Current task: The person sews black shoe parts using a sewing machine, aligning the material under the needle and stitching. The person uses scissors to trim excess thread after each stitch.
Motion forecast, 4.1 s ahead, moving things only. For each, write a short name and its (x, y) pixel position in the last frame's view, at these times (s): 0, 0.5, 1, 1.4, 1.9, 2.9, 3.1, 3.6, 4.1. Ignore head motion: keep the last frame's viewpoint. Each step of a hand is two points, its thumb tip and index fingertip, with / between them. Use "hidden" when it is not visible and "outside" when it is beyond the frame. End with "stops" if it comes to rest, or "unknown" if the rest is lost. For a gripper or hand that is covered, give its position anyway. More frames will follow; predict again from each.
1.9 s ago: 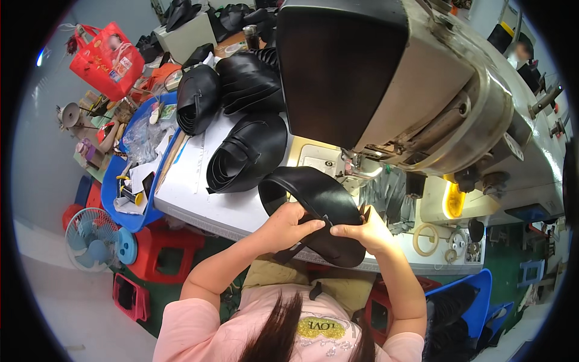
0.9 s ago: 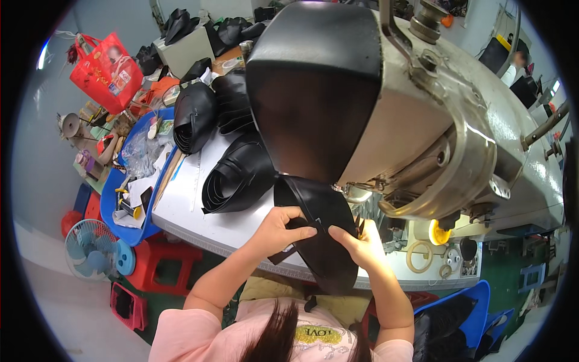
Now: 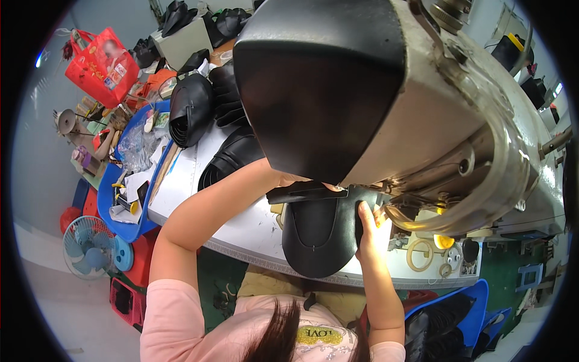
black leather shoe upper: (321, 231) (326, 223) (327, 224) (323, 221) (325, 224) (326, 231) (327, 230) (332, 231) (339, 221)
left hand: (340, 172)/(344, 155) (345, 171)/(350, 154) (344, 170)/(349, 154) (340, 171)/(345, 156) (344, 174)/(348, 160) (339, 187)/(344, 174) (339, 190)/(344, 176) (342, 190)/(350, 176) (341, 165)/(345, 151)
right hand: (363, 203)/(362, 201) (364, 215)/(365, 220) unknown

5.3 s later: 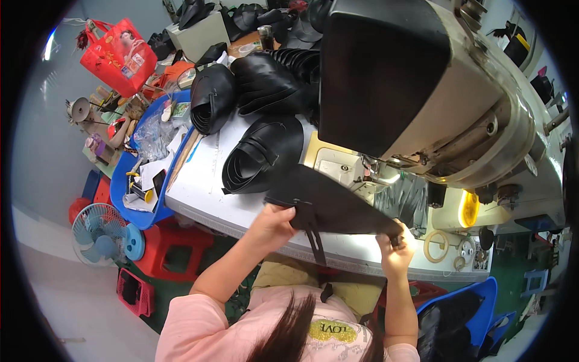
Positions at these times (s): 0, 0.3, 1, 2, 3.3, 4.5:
black leather shoe upper: (330, 205) (327, 217) (312, 196) (331, 208) (336, 209) (336, 210)
thread snip scissors: (396, 240) (382, 212) (356, 243) (377, 236) stops
left hand: (292, 212)/(301, 194) (307, 240)/(316, 232) (291, 220)/(310, 218) (310, 230)/(321, 225) (337, 240)/(331, 222) (311, 237)/(327, 228)
right hand: (375, 237)/(384, 224) (363, 210)/(373, 200) (337, 238)/(338, 241) (344, 245)/(349, 223) (351, 243)/(356, 222) (356, 243)/(357, 221)

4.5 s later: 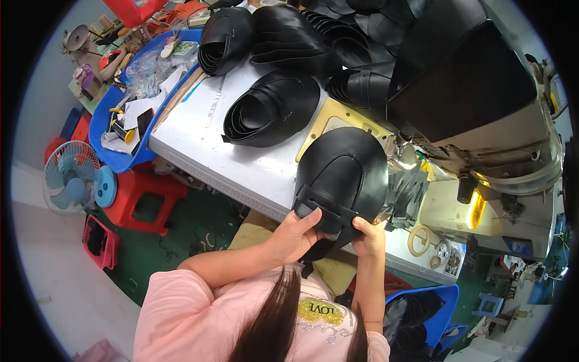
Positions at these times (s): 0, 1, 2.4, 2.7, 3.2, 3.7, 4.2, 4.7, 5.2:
black leather shoe upper: (342, 183) (375, 184) (377, 181) (384, 178) stops
thread snip scissors: (380, 218) (403, 191) (407, 189) hidden hidden hidden hidden hidden hidden
left hand: (315, 206)/(329, 199) (358, 181)/(372, 176) (375, 147)/(379, 147) (371, 146)/(373, 146) (372, 147)/(375, 146) (370, 147)/(376, 148) (373, 146)/(376, 147) (379, 158)/(383, 157) (374, 155)/(382, 155)
right hand: (355, 221)/(357, 198) (379, 187)/(379, 176) (394, 187)/(397, 183) (496, 263)/(498, 259) (517, 264)/(518, 262) (532, 267)/(534, 265) (464, 256)/(467, 244) (522, 267)/(525, 265) (533, 267)/(530, 267)

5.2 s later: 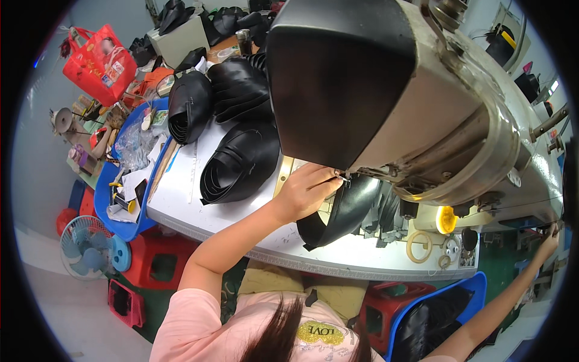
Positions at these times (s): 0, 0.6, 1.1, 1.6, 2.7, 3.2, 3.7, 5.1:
black leather shoe upper: (346, 208) (321, 220) (271, 252) (223, 170) (242, 155) stops
black leather shoe upper: (191, 102) (191, 102) (191, 102) (191, 102) (167, 162) (304, 218) (304, 223) (335, 218)
thread snip scissors: hidden hidden (310, 221) (385, 205) hidden (348, 250) (346, 242) (372, 203)
black leather strap: hidden hidden hidden hidden (379, 227) (314, 251) (316, 248) (294, 220)
left hand: (333, 183)/(338, 182) (299, 202)/(305, 195) (288, 223)/(287, 212) (216, 177)/(222, 174) (133, 182)/(142, 167) (310, 235)/(312, 242) (323, 245)/(327, 243) (325, 204)/(323, 201)
right hand: (554, 222)/(551, 223) (421, 247)/(423, 229) (313, 225)/(322, 218) (378, 207)/(386, 206) (401, 235)/(401, 232) (332, 251)/(336, 247) (333, 242)/(340, 240) (341, 210)/(345, 198)

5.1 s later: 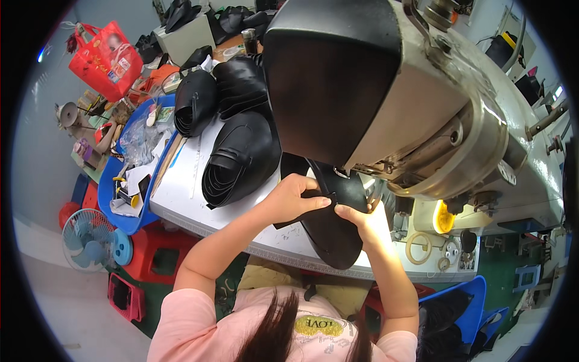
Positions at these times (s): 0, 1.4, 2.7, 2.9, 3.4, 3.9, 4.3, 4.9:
black leather shoe upper: (335, 217) (329, 211) hidden hidden hidden (330, 223) (330, 218) (318, 210)
black leather strap: (294, 217) hidden hidden hidden hidden (306, 183) (306, 177) (291, 238)
right hand: (341, 210)/(346, 197) (361, 195)/(363, 201) (531, 238)/(534, 234) (495, 254)/(497, 244) (471, 252)/(471, 243) (555, 219)/(553, 219) (555, 237)/(556, 233) (355, 242)/(347, 233)

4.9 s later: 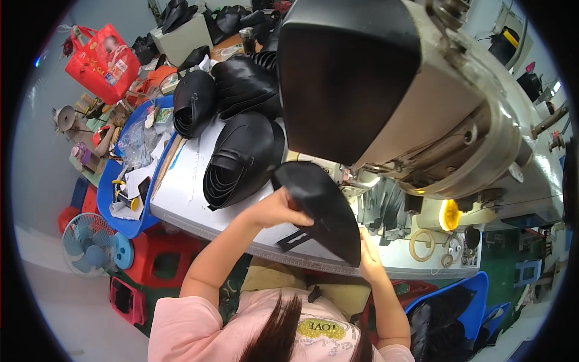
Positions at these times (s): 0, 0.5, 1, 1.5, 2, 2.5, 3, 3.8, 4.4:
black leather shoe upper: (324, 210) (284, 224) (295, 218) (307, 233) (295, 207) (302, 207) (316, 212) (316, 210) (327, 217)
thread snip scissors: hidden (322, 259) (357, 239) (373, 215) (336, 247) (344, 243) (350, 239) (358, 232) hidden
black leather strap: (296, 239) (294, 247) (293, 254) (292, 261) (291, 243) (292, 240) (296, 241) (295, 237) (314, 249)
left hand: (307, 223)/(318, 200) (294, 250)/(292, 246) (279, 249)/(275, 238) (291, 246)/(298, 244) (264, 232)/(293, 220) (308, 252)/(302, 223) (307, 246)/(302, 222) (314, 244)/(308, 220) (293, 282)/(303, 274)
right hand: (359, 240)/(350, 232) (322, 264)/(324, 257) (352, 248)/(355, 241) (355, 215)/(361, 208) (319, 244)/(321, 246) (322, 242)/(327, 248) (323, 252)/(328, 222) (323, 247)/(328, 218) (336, 250)/(335, 220)

